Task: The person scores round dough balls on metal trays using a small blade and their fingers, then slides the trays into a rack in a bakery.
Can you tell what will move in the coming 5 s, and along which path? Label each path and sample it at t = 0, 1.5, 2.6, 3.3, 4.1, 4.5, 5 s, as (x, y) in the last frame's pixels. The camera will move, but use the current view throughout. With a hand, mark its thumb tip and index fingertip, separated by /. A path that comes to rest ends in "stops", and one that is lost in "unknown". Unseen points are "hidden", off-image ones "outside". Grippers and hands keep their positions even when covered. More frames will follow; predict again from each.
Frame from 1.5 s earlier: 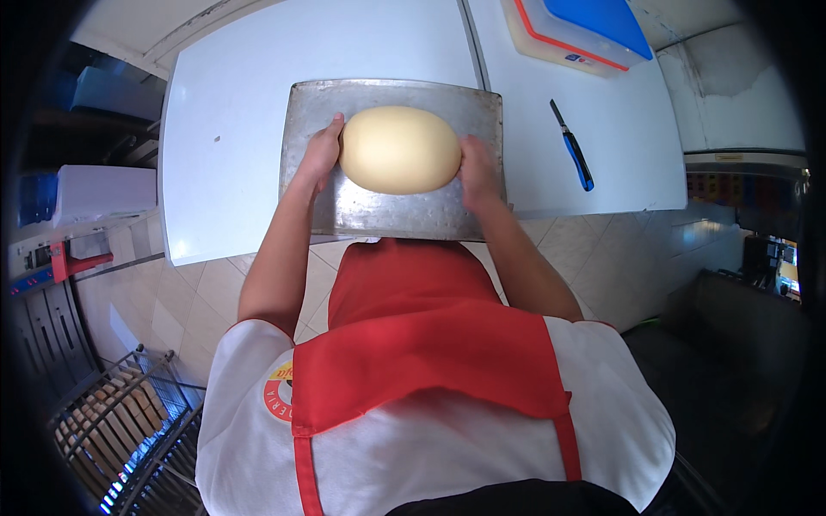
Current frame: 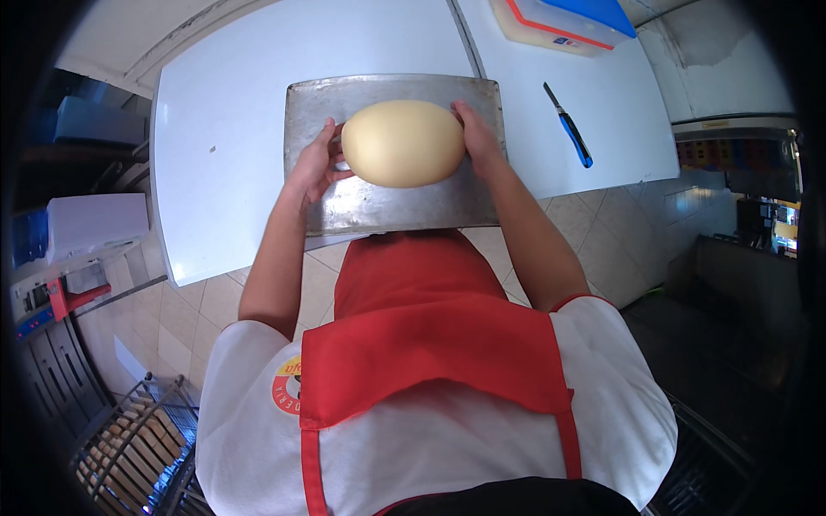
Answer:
oval pale dough loaf: (403, 143) (387, 134) (407, 125) (403, 130) stops
blue and black utility knife: (570, 129) (540, 106) (398, 65) (428, 82) (387, 105) (430, 118) (479, 148)
left hand: (332, 117)/(353, 130) (316, 208)/(300, 210) (352, 92)/(357, 86) (350, 70)/(364, 101) (384, 129)/(347, 135) (380, 131)/(346, 136) (370, 141)/(337, 143)
right hand: (461, 101)/(451, 106) (530, 124)/(523, 119) (428, 91)/(417, 65) (443, 113)/(437, 98) (415, 108)/(400, 92) (469, 128)/(434, 105) (505, 168)/(483, 141)

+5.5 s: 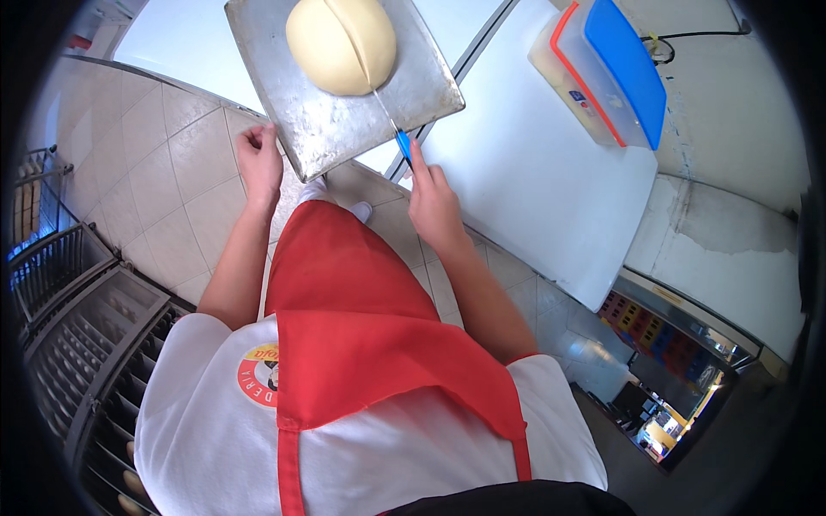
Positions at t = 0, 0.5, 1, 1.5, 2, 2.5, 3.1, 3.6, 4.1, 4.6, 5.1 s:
light silver metal baking tray: (342, 58) (334, 45) stops
blue and black utility knife: (403, 142) (525, 188) (349, 3) (353, 9) (356, 64) (513, 172) (512, 165) stops
left hand: (269, 125)/(265, 128) (247, 105)/(240, 114) outside outside outside outside outside outside outside (317, 4)/outside (322, 25)/(314, 16)
right hand: (419, 182)/(419, 145) (513, 209)/(535, 192) (344, 14)/outside (337, 12)/outside (341, 95)/(360, 47) (503, 190)/(524, 169) outside outside outside (348, 1)/outside (352, 20)/(352, 13)

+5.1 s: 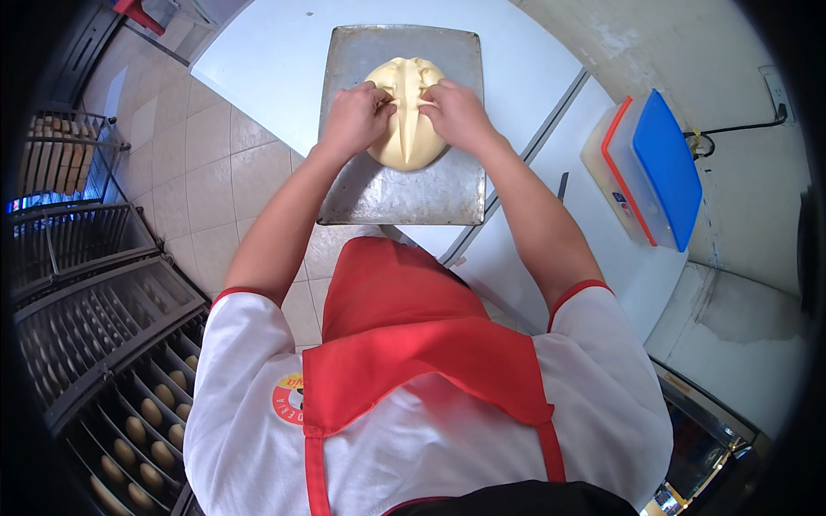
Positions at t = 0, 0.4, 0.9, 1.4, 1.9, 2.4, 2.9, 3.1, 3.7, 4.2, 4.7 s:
light silver metal baking tray: (404, 121) (404, 121) (404, 121) (404, 121) (404, 121) (410, 118) (349, 107) (284, 102) (41, 335) (54, 218) (67, 207)
oval pale dough loaf: (407, 114) (405, 113) (408, 112) (407, 110) (408, 107) (412, 108) (353, 89) (276, 56) hidden (44, 188) (61, 178)
left hand: (395, 110)/(388, 98) (379, 123)/(374, 100) (393, 134)/(389, 127) (398, 144)/(395, 140) (409, 159)/(402, 153) (326, 149)/(320, 156) (252, 163)/(268, 177) (131, 198)/(163, 206) outside unknown
right hand: (422, 109)/(423, 101) (428, 128)/(433, 110) (432, 133)/(434, 124) (426, 143)/(429, 136) (415, 160)/(423, 150) (488, 134)/(505, 129) (453, 89)/(444, 82) (444, 82)/(393, 60) (69, 165)/(46, 185) (80, 154)/(69, 164) (92, 161)/(86, 164)

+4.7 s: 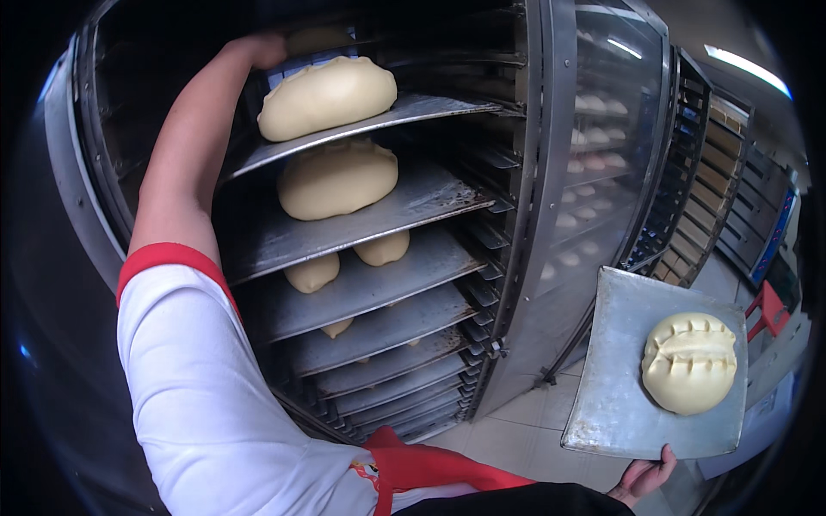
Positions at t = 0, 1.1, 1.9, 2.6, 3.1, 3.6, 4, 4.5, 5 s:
light silver metal baking tray: (662, 366) (652, 340) (613, 320) (690, 93) (331, 22) hidden hidden hidden hidden
oval pale dough loaf: (689, 362) (673, 327) (723, 79) outside outside hidden hidden hidden hidden
left hand: (280, 55)/(288, 44) outside unknown
right hand: (671, 449)/(675, 427) (673, 409)/(675, 380) (708, 340)/(707, 235) unknown

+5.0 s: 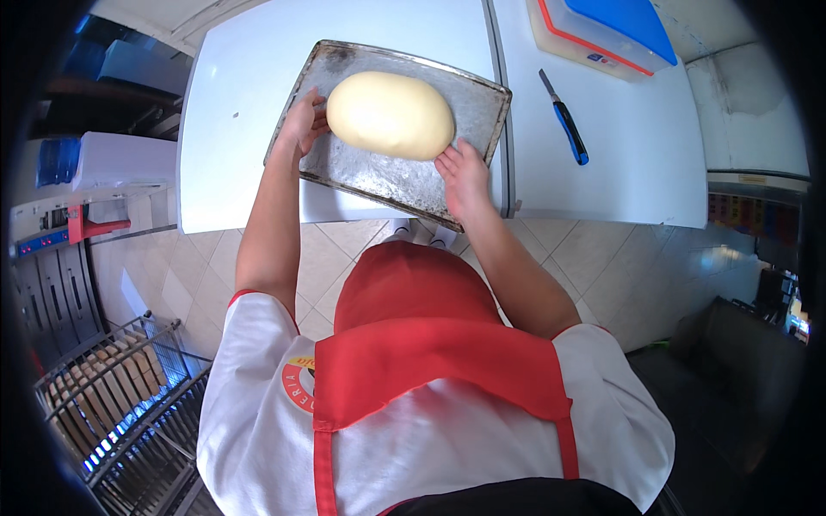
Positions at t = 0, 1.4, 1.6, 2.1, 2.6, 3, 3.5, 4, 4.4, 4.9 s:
dark-rimmed worn metal baking tray: (391, 130) (391, 130) (391, 130) (391, 130) (389, 129) (378, 128) (372, 132) stops
oval pale dough loaf: (390, 115) (397, 119) (394, 118) (393, 123) (390, 121) (385, 123) (383, 122) (363, 122) (365, 118) (392, 118)
left hand: (315, 89)/(327, 101) (386, 52)/(385, 66) (396, 53)/(393, 74) (392, 56)/(392, 75) (329, 64)/(335, 74) (302, 92)/(309, 103) (306, 140)/(313, 140) (360, 175)/(368, 172) (371, 178)/(379, 165) (383, 109)/(344, 87)
right hand: (462, 140)/(455, 140) (468, 157)/(452, 154) (460, 147)/(441, 147) (473, 144)/(462, 142) (470, 119)/(462, 120) (439, 90)/(439, 92) (403, 86)/(415, 78) (397, 100)/(396, 91) (398, 100)/(398, 89) (578, 161)/(585, 136)

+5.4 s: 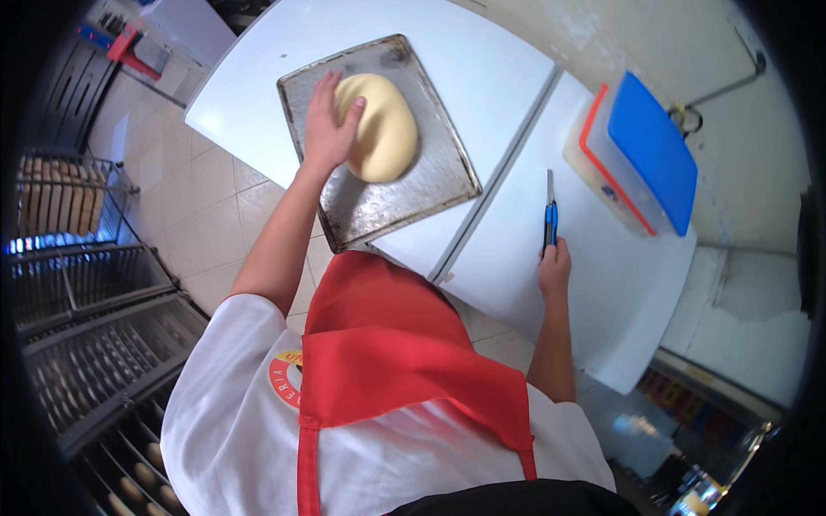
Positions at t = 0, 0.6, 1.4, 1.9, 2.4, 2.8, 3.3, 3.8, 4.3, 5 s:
blue and black utility knife: (551, 219) (338, 71) (384, 162) (419, 233) (538, 264) (530, 264) (518, 265) (501, 266) stops
dark-rimmed worn metal baking tray: (377, 138) (377, 138) (377, 138) (377, 138) (361, 140) stops
oval pale dough loaf: (376, 126) (386, 136) (377, 133) (369, 139) (355, 130) (358, 134) (366, 148) (360, 141) stops
left hand: (366, 102)/(341, 74) (355, 106)/(343, 93) (329, 109)/(318, 96) (326, 218)/(327, 223) (293, 197)/(293, 205) (329, 92)/(333, 90) (358, 94)/(362, 94) (347, 101)/(351, 95) (338, 86)/(340, 82) (333, 89)/(337, 88)
right hand: (540, 243)/(547, 233) (368, 92)/(368, 78) (418, 222)/(406, 174) (446, 274)/(438, 237) (530, 294)/(549, 273) (406, 98)/(404, 92) (373, 95)/(376, 96) (373, 103)/(378, 95) (386, 86)/(391, 79) (384, 103)/(385, 93)

